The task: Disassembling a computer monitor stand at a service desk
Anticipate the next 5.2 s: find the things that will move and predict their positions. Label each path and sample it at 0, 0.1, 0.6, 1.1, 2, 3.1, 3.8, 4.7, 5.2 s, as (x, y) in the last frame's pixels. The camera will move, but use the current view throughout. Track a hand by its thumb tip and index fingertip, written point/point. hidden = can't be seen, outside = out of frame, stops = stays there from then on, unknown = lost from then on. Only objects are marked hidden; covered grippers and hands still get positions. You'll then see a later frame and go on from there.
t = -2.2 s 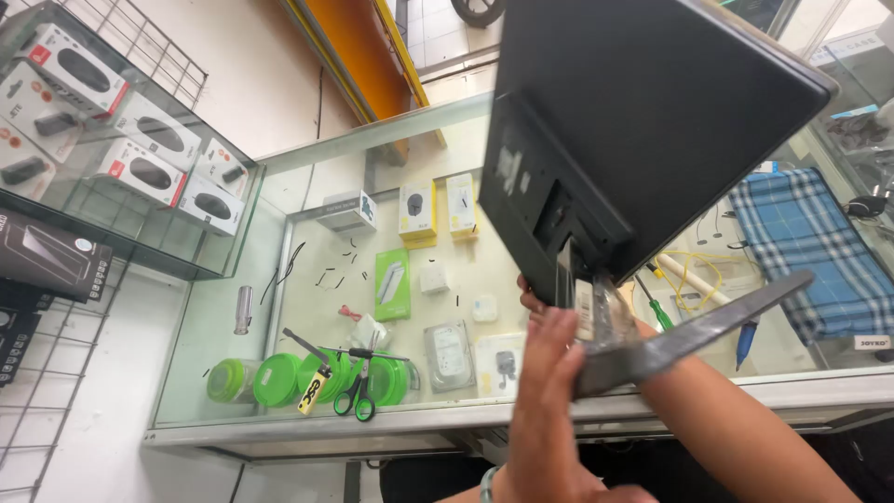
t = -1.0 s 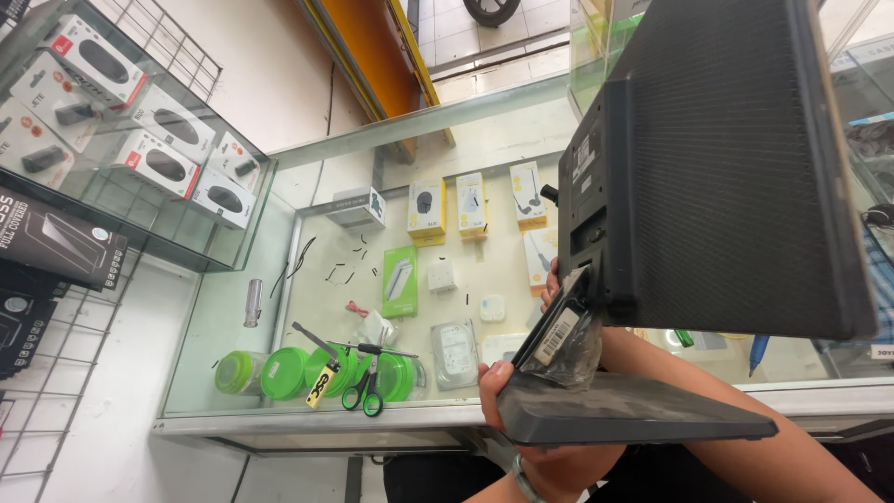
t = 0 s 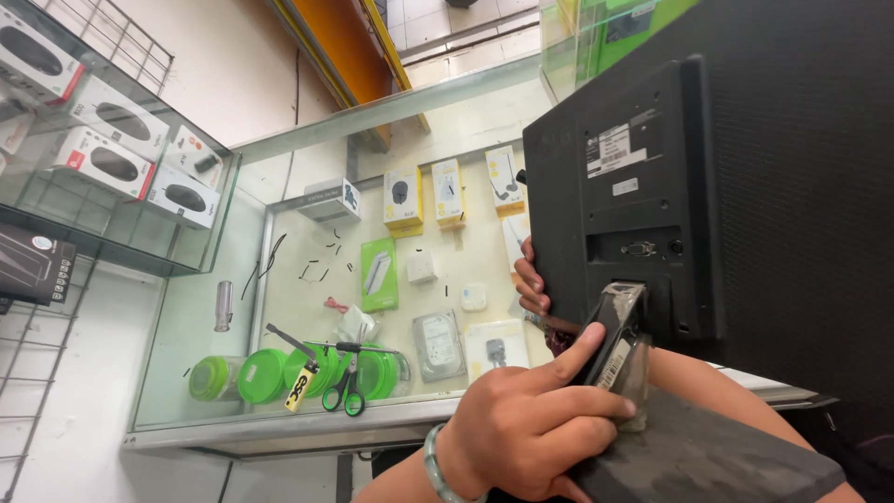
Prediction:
black LG monitor with stand: (698, 210) (698, 211) (693, 214) (684, 196) (588, 138) (458, 187) (423, 174) (424, 166) (431, 174)
left hand: outside/(598, 433) (575, 500)/(592, 429) (523, 491)/(563, 433) (698, 427)/(682, 466) (558, 311)/(561, 289) (381, 211)/(393, 235) (350, 232)/(375, 232) (336, 258)/(365, 253) (346, 272)/(365, 257)
right hand: (565, 259)/(541, 265) (568, 261)/(545, 268) (564, 264)/(545, 273) (537, 262)/(522, 275) (514, 294)/(502, 313) (525, 248)/(502, 290) (517, 198)/(520, 174) (535, 226)/(552, 203) (507, 253)/(550, 222)

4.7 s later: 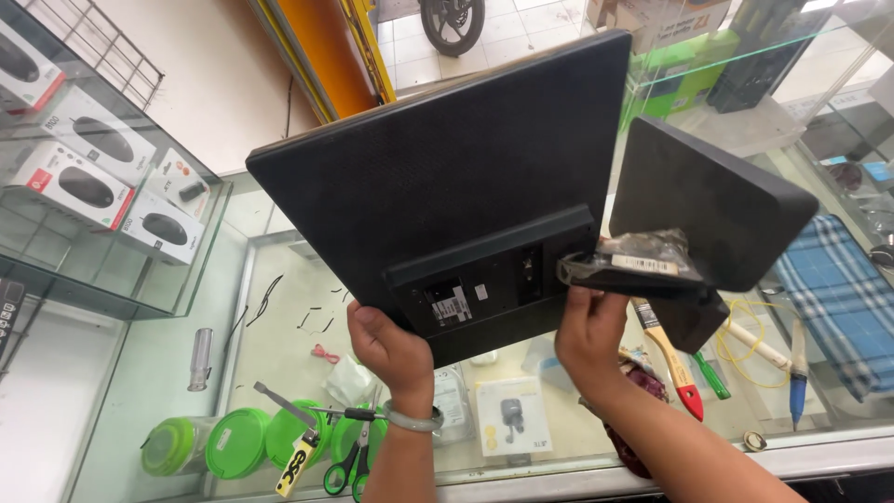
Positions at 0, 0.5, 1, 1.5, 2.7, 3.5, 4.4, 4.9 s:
black LG monitor with stand: (461, 210) (464, 218) (456, 216) (469, 208) (481, 220) (527, 289) (479, 261) (489, 291)
left hand: (355, 310)/(385, 304) (360, 325)/(380, 306) (359, 330)/(367, 306) (368, 320)/(379, 302) (375, 282)/(390, 272) (532, 406)/(518, 383) (457, 172)/(449, 196) outside/(528, 446)
right hand: (581, 281)/(599, 256) (544, 308)/(595, 276) (547, 310)/(593, 276) (581, 267)/(592, 234) (596, 263)/(614, 218) (564, 260)/(532, 268) (522, 282)/(510, 322) outside/(564, 419)

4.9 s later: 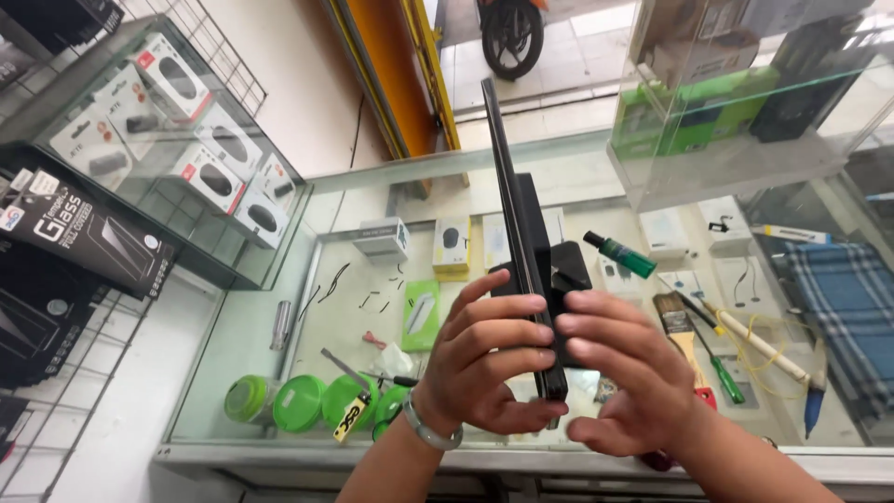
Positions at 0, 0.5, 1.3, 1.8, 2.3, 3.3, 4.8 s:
black LG monitor with stand: (528, 251) (518, 248) (515, 245) (521, 249) (523, 271) (551, 218) (551, 259)
left hand: (563, 414)/(548, 357) (547, 414)/(542, 365) (523, 392)/(511, 349) (554, 401)/(529, 299) (547, 255)/(500, 157) (346, 244)/(377, 197) (505, 403)/(462, 251)
right hand: (577, 436)/(576, 346) (558, 407)/(553, 355) (655, 349)/(644, 311) (514, 404)/(533, 319) (551, 362)/(555, 297) (716, 279)/(703, 268) (635, 294)/(618, 263)

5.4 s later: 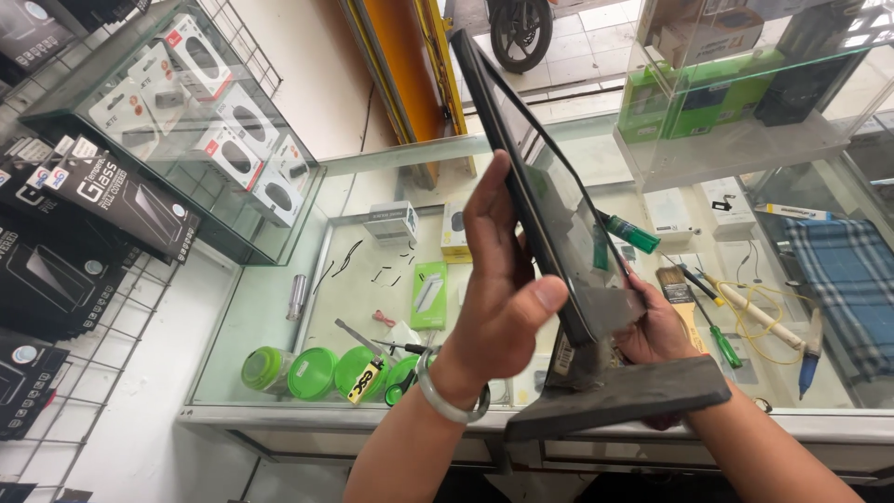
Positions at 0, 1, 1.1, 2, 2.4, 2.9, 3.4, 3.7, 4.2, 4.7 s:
black LG monitor with stand: (552, 210) (501, 202) (505, 206) (545, 207) (594, 192) (542, 208) (547, 154) (582, 191) (602, 222) (601, 230)
thin white, blue and yellow pry card: (796, 212) (796, 212) (796, 212) (792, 189) (765, 243) (743, 124) (781, 218) (766, 261) (665, 310) (621, 296)
left hand: (556, 277)/(501, 162) (534, 279)/(471, 211) (530, 273)/(471, 204) (599, 260)/(563, 155) (651, 280)/(616, 131) (508, 231)/(470, 141) (486, 138)/(490, 89) (513, 236)/(543, 198) (552, 281)/(567, 272) (554, 289)/(558, 286)
right hand: (628, 272)/(612, 264) (603, 277)/(594, 260) (589, 287)/(582, 270) (792, 207)/(777, 213) (758, 266)/(764, 223) (764, 113)/(764, 99) (860, 188)/(783, 209) (763, 308)/(779, 257) (668, 336)/(653, 295) (622, 312)/(618, 281)

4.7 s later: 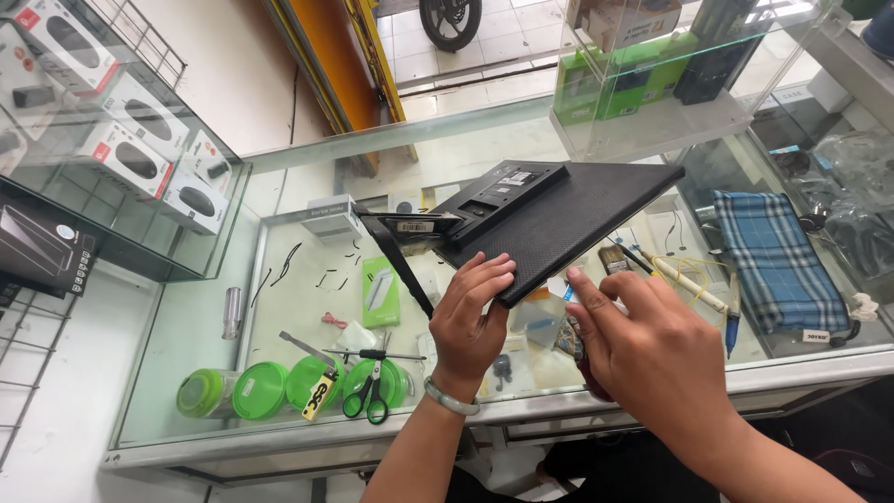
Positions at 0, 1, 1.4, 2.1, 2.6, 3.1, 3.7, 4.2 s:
black LG monitor with stand: (548, 221) (540, 227) (500, 237) (508, 234) (536, 263) (523, 263) (515, 262) (506, 262)
thin white, blue and yellow pry card: (574, 291) (565, 251) (481, 256) (453, 298) (499, 340) (545, 362) (587, 354) (616, 313)
left hand: (507, 284)/(511, 281) (471, 288)/(446, 268) (472, 303)/(424, 302) (475, 317)/(421, 330) (493, 339)/(484, 358) (520, 358)/(524, 373) (528, 354)/(535, 369) (538, 352)/(544, 369)
right hand: (573, 301)/(568, 271) (610, 258)/(601, 246) (554, 238)/(535, 246) (513, 278)/(521, 287) (585, 349)/(559, 323) (573, 374)/(566, 350) (572, 357)/(575, 343) (587, 318)/(592, 308)

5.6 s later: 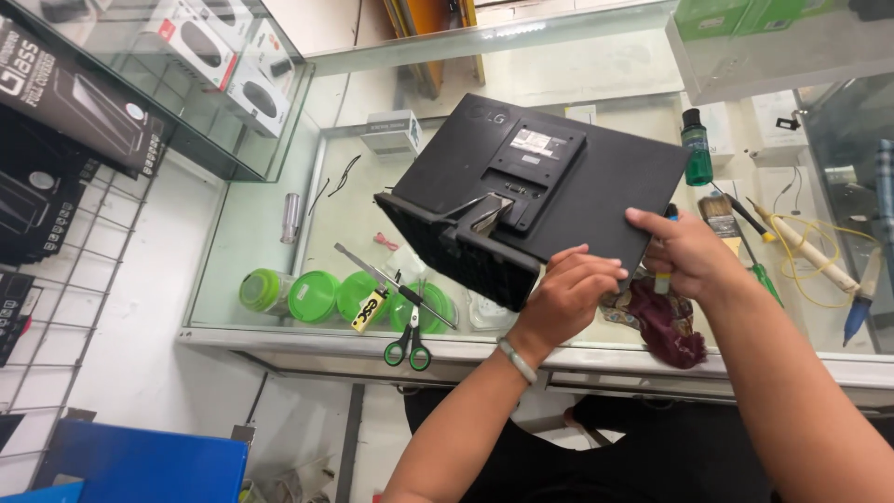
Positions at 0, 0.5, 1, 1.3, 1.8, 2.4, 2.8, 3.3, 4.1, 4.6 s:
black LG monitor with stand: (545, 189) (574, 170) (568, 173) (577, 174) (596, 201) (604, 212) (592, 229) (596, 234) (563, 190) (601, 119)
thin white, blue and yellow pry card: (666, 251) (668, 249) (656, 256) (648, 261) (689, 268) (701, 243) (747, 237) (795, 210) (766, 253) (700, 250)
green and black scissors: (411, 340) (417, 313) (371, 269) (336, 236) stops
yellow long-neck lighter: (369, 307) (364, 308) (317, 217) (329, 206) stops
thin black-handled screwdriver: (411, 296) (409, 293) (350, 190) (358, 192) stops
left hand: (604, 274)/(613, 293) (447, 303)/(404, 276) (373, 211)/(355, 185) (471, 325)/(464, 314) (582, 299)/(560, 265) (537, 302)/(508, 271) (522, 327)/(495, 284) (512, 330)/(482, 290) (583, 226)/(551, 166) (729, 228)/(699, 185)
right hand: (630, 214)/(657, 224) (667, 189)/(676, 199) (665, 180)/(661, 188) (665, 186)/(664, 195) (668, 262)/(661, 236) (698, 241)/(677, 234) (750, 234)/(731, 235) (828, 206)/(809, 205) (656, 237)/(689, 221) (625, 247)/(653, 214)

